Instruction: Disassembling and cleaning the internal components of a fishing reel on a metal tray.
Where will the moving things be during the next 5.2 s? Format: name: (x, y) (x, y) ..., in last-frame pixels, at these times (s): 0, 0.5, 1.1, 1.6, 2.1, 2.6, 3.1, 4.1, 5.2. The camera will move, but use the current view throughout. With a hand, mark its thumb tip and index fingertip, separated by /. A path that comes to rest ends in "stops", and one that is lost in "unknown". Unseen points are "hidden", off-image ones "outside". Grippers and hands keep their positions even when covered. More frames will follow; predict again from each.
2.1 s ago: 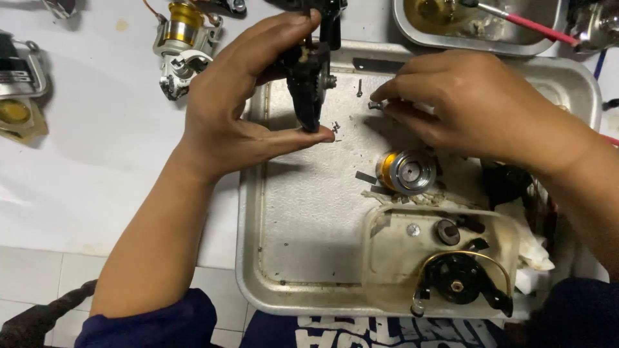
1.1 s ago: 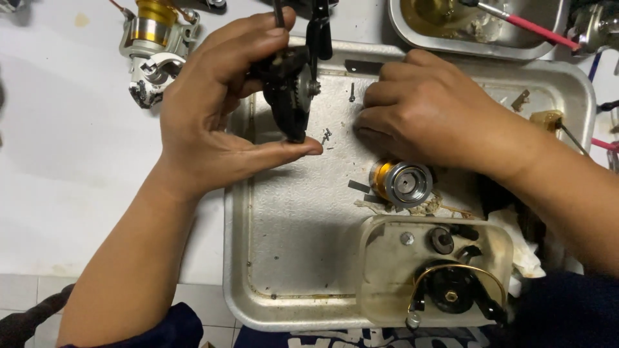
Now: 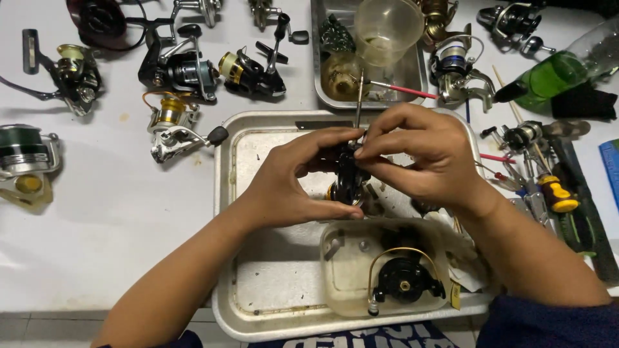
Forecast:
black reel body with shaft: (348, 176) (347, 179) (346, 192) (335, 185) (327, 164) (297, 134) (291, 132) (274, 126) (285, 140)
long red-handled screwdriver: hidden hidden hidden hidden hidden (460, 188) (501, 169) (503, 174) (431, 149)
left hand: (358, 222)/(357, 134) (354, 229)/(357, 142) (353, 243)/(361, 152) (346, 232)/(349, 145) (333, 203)/(328, 122) (304, 170)/(290, 100) (293, 163)/(279, 96) (269, 159)/(261, 94) (302, 147)/(298, 121)
right hand: (357, 163)/(359, 154) (362, 171)/(357, 163) (369, 177)/(360, 175) (358, 167)/(350, 166) (360, 139)/(363, 129) (437, 160)/(438, 149) (506, 173)/(491, 154) (530, 201)/(528, 187) (483, 177)/(474, 151)

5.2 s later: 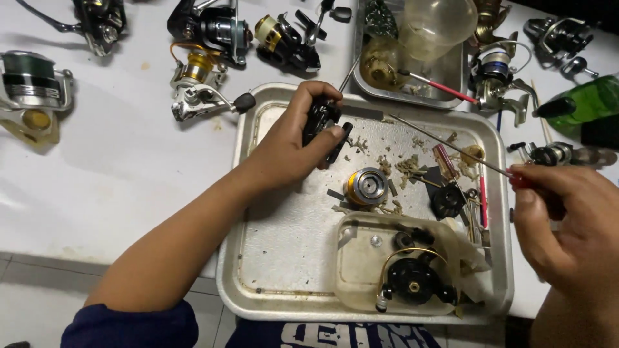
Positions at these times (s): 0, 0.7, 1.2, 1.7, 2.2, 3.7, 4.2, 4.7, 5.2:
black reel body with shaft: (323, 121) (324, 130) (325, 132) (324, 130) (323, 131) (379, 110) (367, 120) (365, 121) (361, 120)
long red-handled screwdriver: (469, 157) (418, 169) (414, 172) (406, 170) (397, 176) (440, 162) (440, 158) (434, 161) (431, 155)
left hand: (342, 131)/(340, 102) (336, 135)/(345, 114) (336, 137)/(346, 115) (337, 137)/(344, 115) (332, 132)/(335, 112) (384, 115)/(391, 88) (376, 126)/(380, 100) (373, 127)/(378, 100) (369, 127)/(373, 100)
right hand: (526, 193)/(519, 165) (479, 192)/(471, 180) (470, 197)/(466, 187) (461, 198)/(455, 189) (447, 222)/(445, 201) (483, 198)/(482, 189) (479, 189)/(490, 171) (477, 188)/(479, 178) (469, 184)/(477, 168)

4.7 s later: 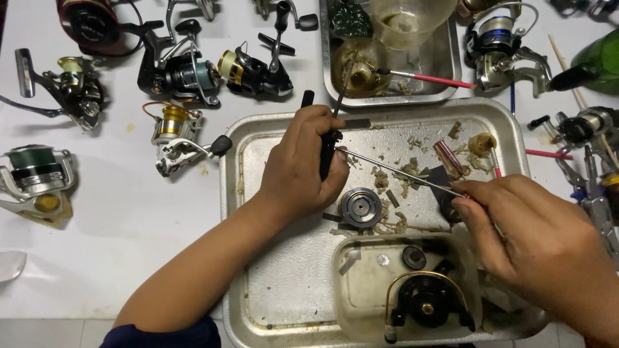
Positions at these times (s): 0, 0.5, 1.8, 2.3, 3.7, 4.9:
black reel body with shaft: (328, 148) (325, 147) (335, 157) (331, 155) (338, 158) (343, 160)
long red-handled screwdriver: (411, 178) (403, 174) (409, 181) (405, 185) (407, 193) (403, 181)
left hand: (337, 152)/(337, 124) (335, 153)/(332, 123) (342, 160)/(344, 132) (335, 160)/(338, 133) (340, 167)/(344, 137) (344, 168)/(348, 144)
right hand: (462, 204)/(464, 191) (451, 202)/(456, 184) (475, 218)/(462, 197) (455, 222)/(451, 198) (457, 208)/(429, 197) (440, 196)/(425, 186)

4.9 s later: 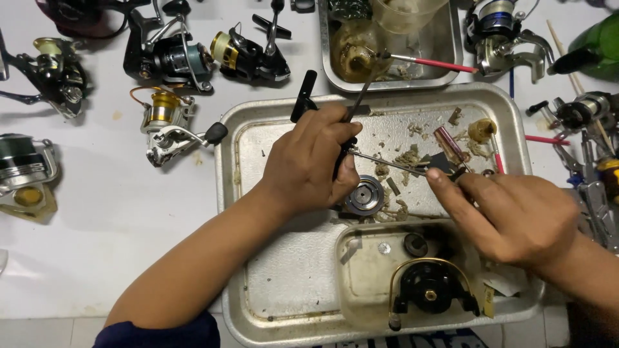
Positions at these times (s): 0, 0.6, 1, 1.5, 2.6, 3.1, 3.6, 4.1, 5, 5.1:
black reel body with shaft: (345, 147) (347, 147) (345, 148) (348, 146) (352, 147) (352, 146) (352, 148) (349, 151) (326, 128) (328, 131)
long red-handled screwdriver: (406, 167) (400, 171) (404, 167) (402, 159) (395, 158) (399, 156) (393, 159) (386, 168) (392, 146) (397, 144)
left hand: (346, 155)/(351, 129) (349, 154)/(352, 126) (348, 156)/(351, 128) (351, 153)/(353, 129) (354, 157)/(355, 130) (352, 155)/(355, 129) (354, 158)/(355, 133) (351, 158)/(354, 133) (333, 138)/(332, 104) (335, 140)/(333, 107)
right hand: (445, 183)/(429, 173) (439, 199)/(422, 182) (440, 168)/(413, 170) (432, 160)/(409, 158) (420, 159)/(396, 156) (415, 155)/(390, 152) (396, 191)/(391, 154) (399, 182)/(378, 162) (453, 174)/(416, 143) (466, 165)/(427, 136)

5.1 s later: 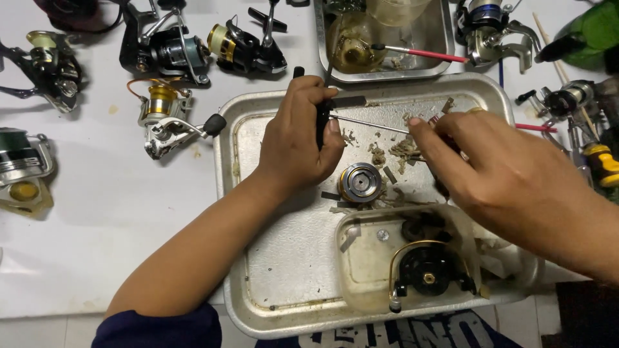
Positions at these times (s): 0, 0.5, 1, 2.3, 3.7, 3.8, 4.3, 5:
black reel body with shaft: (323, 118) (324, 129) (324, 128) (331, 133) (311, 122) (300, 108) (318, 108) (317, 115)
long red-handled screwdriver: (391, 129) (396, 145) (394, 148) (393, 152) (400, 145) (438, 121) (463, 158) (464, 147)
left hand: (330, 126)/(328, 94) (329, 134)/(328, 103) (329, 134)/(329, 100) (334, 136)/(337, 108) (322, 129)/(317, 98) (312, 118)/(303, 80) (333, 130)/(330, 68) (332, 141)/(333, 85)
right hand: (457, 146)/(419, 119) (451, 163)/(425, 152) (437, 169)/(414, 162) (447, 175)/(417, 162) (444, 169)/(432, 142) (491, 150)/(463, 129) (484, 170)/(476, 140) (473, 165)/(471, 141)

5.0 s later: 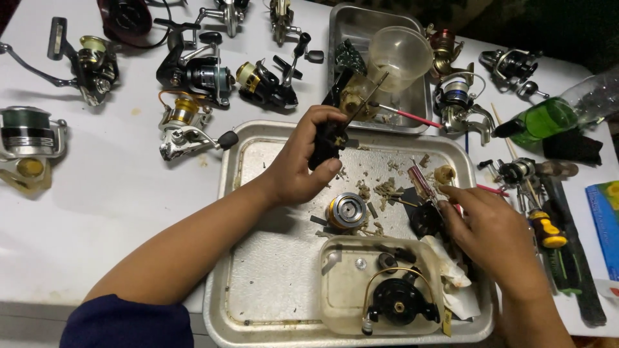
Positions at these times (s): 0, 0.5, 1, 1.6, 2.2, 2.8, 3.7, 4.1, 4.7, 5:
black reel body with shaft: (329, 141) (330, 134) (324, 130) (330, 124) (327, 119) (282, 197) (294, 194) (300, 192) stops
left hand: (338, 163)/(344, 121) (318, 142)/(344, 110) (332, 149)/(338, 105) (324, 139)/(340, 106) (334, 140)/(334, 81) (293, 214)/(293, 170) (301, 210)/(303, 160) (303, 189)/(307, 150) (318, 131)/(303, 136) (314, 143)/(309, 146)
right hand: (444, 209)/(443, 189) (432, 198)/(430, 180) (442, 198)/(442, 184) (451, 191)/(449, 183) (456, 195)/(454, 185) (456, 197)/(457, 186) (458, 195)/(457, 184) (483, 195)/(482, 187) (474, 171)/(475, 165) (464, 165)/(466, 162)

